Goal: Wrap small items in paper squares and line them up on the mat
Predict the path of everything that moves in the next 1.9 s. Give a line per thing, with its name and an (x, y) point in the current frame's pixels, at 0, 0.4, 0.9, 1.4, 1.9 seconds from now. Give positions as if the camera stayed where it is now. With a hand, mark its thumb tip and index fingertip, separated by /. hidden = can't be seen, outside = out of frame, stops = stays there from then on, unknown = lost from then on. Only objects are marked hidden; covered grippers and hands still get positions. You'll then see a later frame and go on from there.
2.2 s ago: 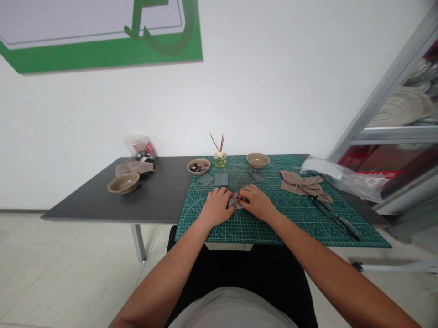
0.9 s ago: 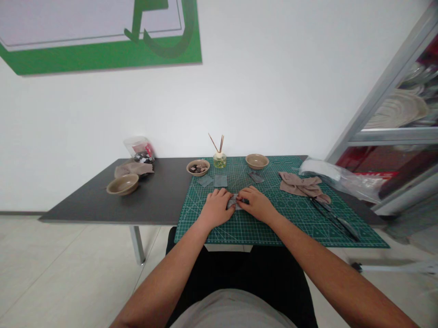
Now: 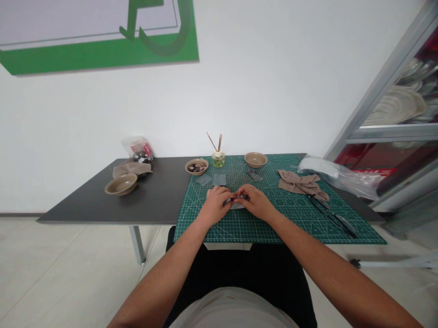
gray sandpaper square: (235, 202) (235, 200) (247, 186) (244, 190) (238, 190)
small reddish-brown stone: (235, 197) (220, 191) (221, 190) (224, 189) (228, 189)
left hand: (233, 203)/(235, 200) (224, 193)/(224, 189) (226, 193)/(225, 189) (229, 193)/(229, 190) (232, 194)/(231, 192)
right hand: (235, 199)/(237, 198) (233, 204)/(235, 191) (244, 185)/(247, 184) (241, 189)/(240, 188) (240, 190)/(232, 185)

